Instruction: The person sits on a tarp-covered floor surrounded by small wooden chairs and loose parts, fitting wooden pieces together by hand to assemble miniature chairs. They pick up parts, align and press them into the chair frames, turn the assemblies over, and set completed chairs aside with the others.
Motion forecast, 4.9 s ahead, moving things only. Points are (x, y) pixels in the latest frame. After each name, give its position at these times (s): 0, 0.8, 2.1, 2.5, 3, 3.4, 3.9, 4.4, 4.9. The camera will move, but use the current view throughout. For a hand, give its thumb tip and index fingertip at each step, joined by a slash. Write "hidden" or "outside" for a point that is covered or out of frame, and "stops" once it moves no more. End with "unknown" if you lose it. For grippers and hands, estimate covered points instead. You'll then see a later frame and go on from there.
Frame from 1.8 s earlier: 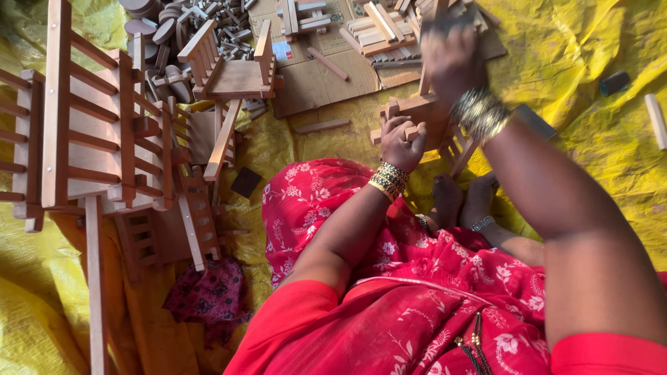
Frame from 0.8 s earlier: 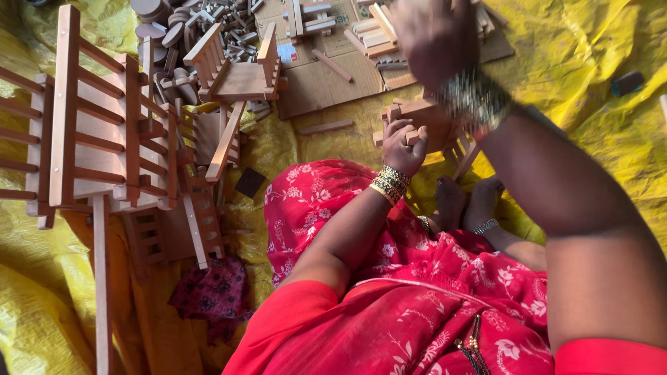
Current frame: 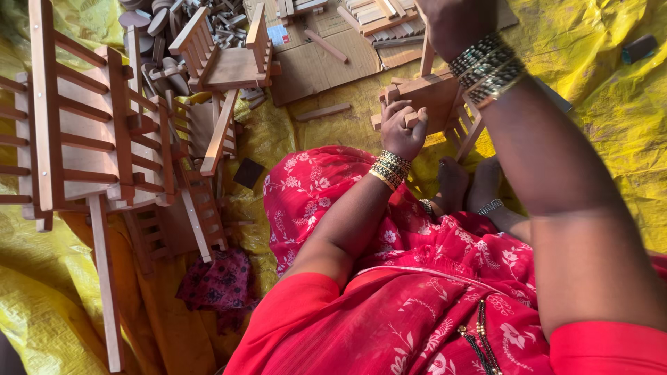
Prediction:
wooden slatted toy cart with long pole: (434, 104) (433, 100) (434, 92) (431, 90) (433, 91) (432, 91) (432, 91) (432, 92) (431, 102)
left hand: (424, 112)/(419, 121) (426, 107)/(420, 117) (429, 102)/(420, 112) (429, 101)/(420, 106) (430, 102)/(420, 109) (432, 103)/(421, 109) (430, 104)/(421, 108) (430, 105)/(420, 109) (428, 111)/(419, 114)
right hand: (425, 8)/(424, 11) (438, 83)/(435, 71) (434, 86)/(432, 80) (430, 82)/(426, 77) (429, 84)/(428, 78) (429, 90)/(425, 82) (432, 87)/(428, 82) (427, 90)/(426, 86) (423, 97)/(428, 93)

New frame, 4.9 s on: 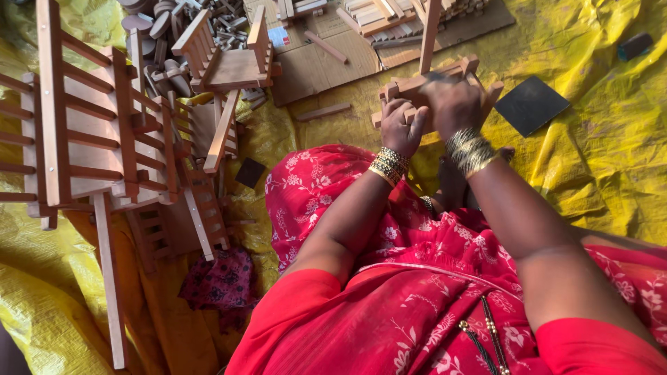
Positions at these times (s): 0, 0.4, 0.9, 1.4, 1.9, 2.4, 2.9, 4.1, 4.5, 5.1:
small dark sandpaper piece: (440, 79) (422, 83) (415, 84) (476, 73) (477, 79) (467, 84) (465, 81) (455, 78) (487, 116) (477, 131)
left hand: (427, 111)/(418, 115) (424, 112)/(417, 114) (422, 110)/(416, 113) (424, 112)/(415, 111) (416, 115)/(408, 123) (406, 113)/(400, 120) (406, 107)/(395, 115) (408, 108)/(398, 115) stops
right hand: (422, 97)/(427, 93) (422, 92)/(425, 87) (415, 93)/(413, 89) (482, 83)/(482, 79) (487, 76)/(487, 60) (476, 76)/(476, 68) (470, 81)/(471, 77) (461, 70)/(471, 68) (487, 90)/(491, 94) (467, 98)/(470, 101)

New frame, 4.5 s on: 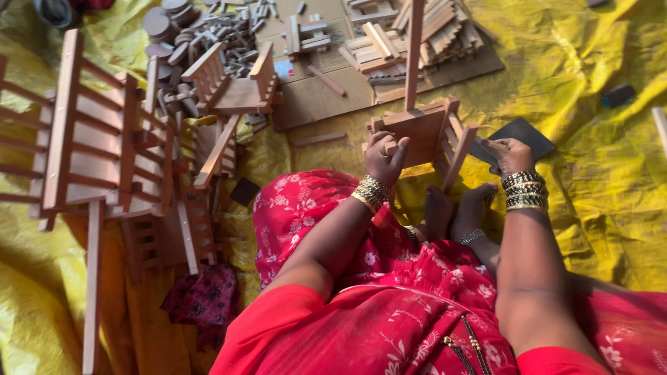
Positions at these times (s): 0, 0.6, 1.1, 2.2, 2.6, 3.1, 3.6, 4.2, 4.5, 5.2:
wooden slatted toy cart with long pole: (422, 135) (423, 135) (400, 140) (400, 136) (396, 129) (399, 130) (397, 132) (395, 136) (392, 137) (387, 126)
small dark sandpaper piece: (484, 152) (474, 166) (449, 143) (472, 131) (460, 125) (445, 117) (461, 127) hidden hidden (442, 132)
left hand: (406, 141)/(398, 147) (410, 141)/(401, 149) (366, 129)/(364, 128) (365, 121)/(365, 123) (357, 112)/(358, 117) (366, 111)/(364, 117) (360, 112)/(362, 114) (352, 114)/(357, 116) (348, 114)/(352, 118) (340, 104)/(343, 112)
right hand: (483, 128)/(488, 132) (464, 134)/(468, 138) (450, 121)/(446, 123) (467, 117)/(480, 115) (441, 144)/(440, 141) (444, 113)/(436, 102) (462, 120)/(456, 107) (456, 157)/(441, 145) (435, 117)/(419, 98) (450, 133)/(431, 118)

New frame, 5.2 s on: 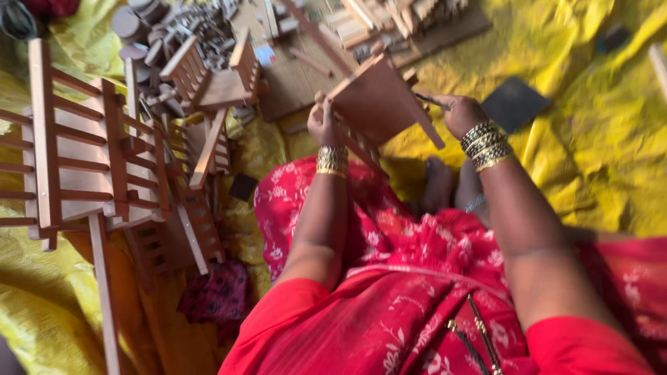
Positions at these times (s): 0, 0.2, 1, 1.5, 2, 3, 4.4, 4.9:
wooden slatted toy cart with long pole: (375, 102) (367, 99) (375, 98) (373, 97) (376, 95) (386, 101) (572, 140) (587, 150)
small dark sandpaper piece: (431, 101) (409, 56) (428, 57) (437, 92) (443, 120) hidden hidden hidden
left hand: (325, 86)/(329, 94) (316, 87)/(315, 86) (356, 97)/(355, 109) (344, 97)/(347, 111) (349, 94)/(347, 106) (366, 93)/(359, 89) outside outside
right hand: (440, 102)/(419, 88) (420, 66)/(404, 50) (424, 60)/(412, 32) (439, 106)/(437, 73) (434, 126)/(448, 100) (418, 107)/(428, 94) (484, 97)/(488, 105) (458, 119)/(461, 124)

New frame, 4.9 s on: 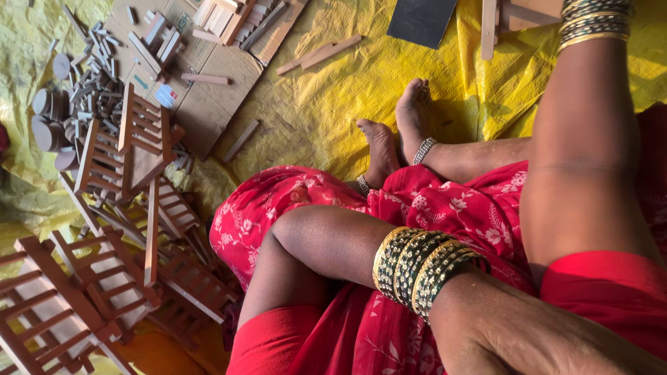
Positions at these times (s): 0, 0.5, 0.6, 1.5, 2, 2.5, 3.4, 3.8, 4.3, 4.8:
wooden slatted toy cart with long pole: (526, 15) outside stops
small dark sandpaper piece: hidden hidden hidden hidden (402, 33) (391, 44) (374, 61) (364, 75) (364, 47) (361, 45)
small wooden toy cart with crossbar: hidden hidden hidden hidden outside (333, 69) (350, 86) (345, 78) (339, 73) (339, 64)
left hand: outside outside outside/(607, 362) (344, 117)/(351, 111) (306, 98)/(319, 85) (333, 89)/(321, 86) (321, 95)/(312, 77) (315, 87)/(315, 73) (316, 75)/(300, 69) (335, 72)/(323, 80)
right hand: (385, 36)/(393, 38) (390, 65)/(396, 66) (387, 69)/(393, 68) outside outside (351, 73)/(347, 82) (381, 85)/(360, 74) (379, 88)/(355, 81) (365, 65)/(343, 59) (364, 53)/(343, 40)

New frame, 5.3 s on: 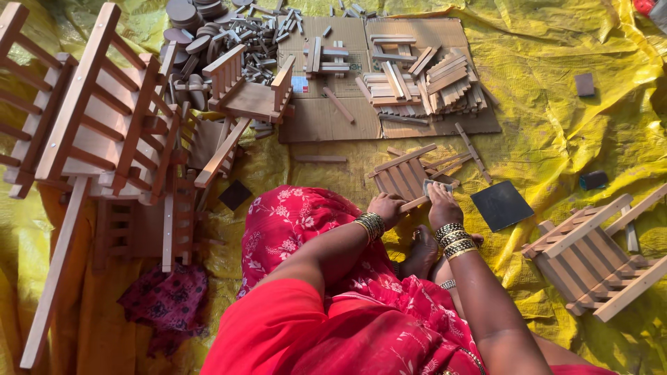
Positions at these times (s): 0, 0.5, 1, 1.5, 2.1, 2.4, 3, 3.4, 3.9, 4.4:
small dark sandpaper piece: (437, 187) (442, 190) (454, 195) (436, 202) (451, 193) (453, 192) (445, 180) (435, 181) (451, 177) (432, 185)
small wooden toy cart with crossbar: (404, 180) (404, 188) (402, 192) (401, 189) (406, 188) (408, 185) (421, 196) (423, 191) stops
left hand: (411, 213)/(410, 202) (399, 215)/(394, 213) (405, 225)/(404, 216) (403, 224)/(394, 220) (379, 168)/(380, 144) (398, 175)/(388, 160) (403, 183)/(419, 173) (407, 185)/(426, 175) (412, 195)/(425, 183) (422, 200)/(428, 184)
right hand: (432, 194)/(425, 173) (431, 194)/(431, 171) (443, 197)/(449, 176) (424, 203)/(432, 182) (440, 198)/(441, 176) (445, 196)/(446, 176) (451, 189)/(449, 167) (437, 194)/(435, 170) (448, 190)/(451, 164) (432, 199)/(430, 172)

